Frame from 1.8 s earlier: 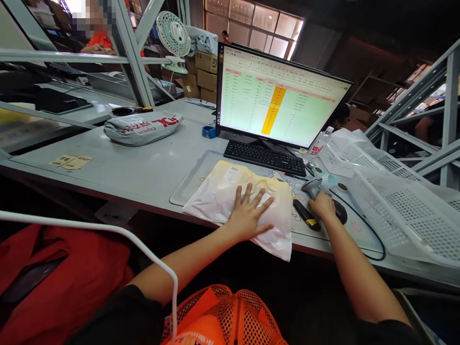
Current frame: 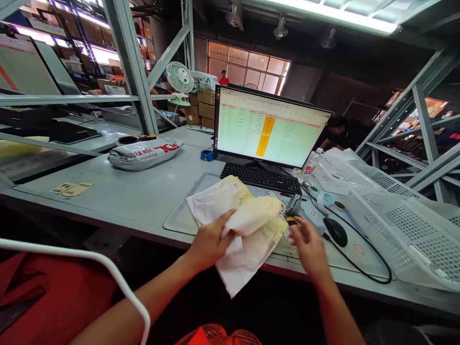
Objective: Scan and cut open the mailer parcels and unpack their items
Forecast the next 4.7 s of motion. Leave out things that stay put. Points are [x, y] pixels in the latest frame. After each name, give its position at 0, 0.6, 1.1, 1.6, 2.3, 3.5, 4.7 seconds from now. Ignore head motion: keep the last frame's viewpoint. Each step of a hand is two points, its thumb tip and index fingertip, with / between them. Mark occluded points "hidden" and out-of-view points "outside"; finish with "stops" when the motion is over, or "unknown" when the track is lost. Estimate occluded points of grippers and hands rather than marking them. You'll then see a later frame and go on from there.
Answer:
yellow and white plastic bag with black lettering: [239, 228] [216, 200] [228, 208] [209, 213] [213, 211] [232, 217] [225, 213]
yellow and black utility knife: [292, 222] [292, 222] [292, 222] [301, 232] [242, 225] [254, 239] [289, 209]
left hand: [233, 229]/[236, 210] [186, 146]/[182, 157] [231, 176]/[225, 180] [169, 216]/[190, 199] [210, 211]/[210, 209] [220, 220]/[226, 216] [229, 213]/[227, 220]
right hand: [289, 225]/[290, 216] [279, 230]/[282, 207] [258, 233]/[264, 211] [308, 231]/[309, 226] [245, 232]/[239, 220] [257, 247]/[249, 232] [287, 218]/[284, 205]

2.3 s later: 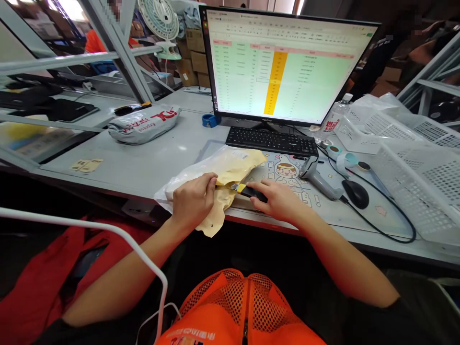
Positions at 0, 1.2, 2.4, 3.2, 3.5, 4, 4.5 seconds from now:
yellow and white plastic bag with black lettering: [216, 179] [238, 184] [230, 181] [229, 180] [234, 180] [239, 181] [217, 172]
yellow and black utility knife: [249, 192] [256, 206] [289, 176] [292, 177] [265, 176] [282, 172] [297, 176]
left hand: [212, 179]/[214, 177] [226, 187]/[232, 183] [234, 180]/[234, 187] [234, 174]/[238, 176] [243, 173]/[242, 178] [208, 155]/[213, 159] [165, 125]/[172, 139]
right hand: [252, 198]/[245, 186] [265, 212]/[256, 198] [298, 182]/[296, 168] [287, 178]/[295, 177] [249, 176]/[263, 178] [274, 174]/[281, 173] [281, 178]/[288, 179]

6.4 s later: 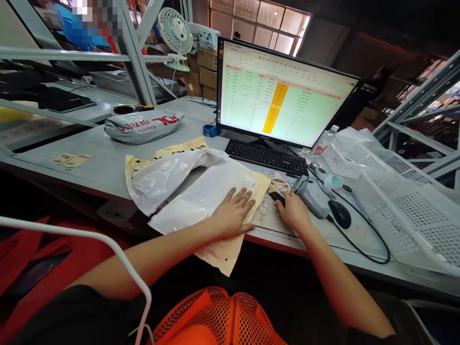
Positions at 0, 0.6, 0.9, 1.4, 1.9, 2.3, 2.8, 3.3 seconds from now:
gray handheld barcode scanner: [308, 196] [307, 187] [310, 183] [290, 181] [302, 186] [317, 196] stops
left hand: [257, 226]/[255, 201] [255, 227]/[256, 209] [256, 226]/[257, 210] [256, 227]/[257, 211] [206, 174]/[200, 158] [200, 177]/[197, 164] stops
right hand: [282, 198]/[285, 191] [304, 196]/[308, 195] [306, 196]/[310, 197] [289, 190]/[291, 192] [302, 195]/[309, 188] [284, 172]/[286, 165] [284, 165]/[286, 159] [280, 172]/[281, 166]

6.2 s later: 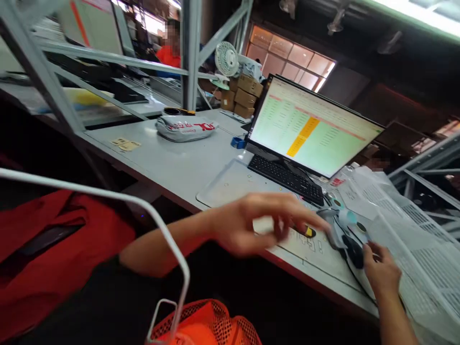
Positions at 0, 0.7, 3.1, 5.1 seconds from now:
yellow and black tape dispenser: [179, 111] [179, 111] [205, 168] hidden
left hand: [245, 193]/[254, 198] [188, 130]/[182, 129] unknown

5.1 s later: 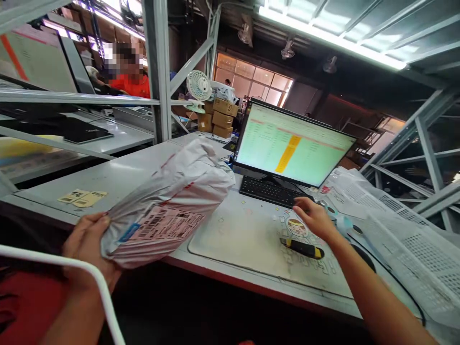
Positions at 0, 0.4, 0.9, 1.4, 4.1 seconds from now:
gray handheld barcode scanner: hidden [338, 237] [338, 232] [375, 284] [344, 245]
gray JDL mailer with red lettering: hidden [265, 239] [265, 238] [264, 226] [230, 211]
right hand: [293, 208]/[292, 203] [339, 246]/[344, 238] [326, 238]/[335, 232] [378, 305]/[373, 298] [294, 249]/[289, 234]

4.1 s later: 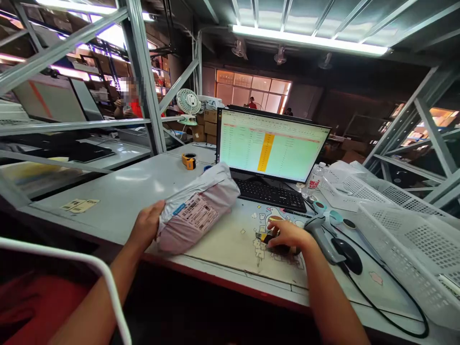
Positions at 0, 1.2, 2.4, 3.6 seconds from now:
yellow and black utility knife: [275, 244] [203, 205] [286, 237] [293, 259]
gray JDL mailer with red lettering: [198, 209] [221, 230] [242, 232] [187, 267]
left hand: [165, 203]/[168, 215] [204, 251]/[208, 247] [237, 228]/[233, 230] [172, 277]/[199, 281]
right hand: [270, 245]/[267, 231] [209, 206]/[206, 210] [291, 231]/[288, 223] [215, 246]/[220, 253]

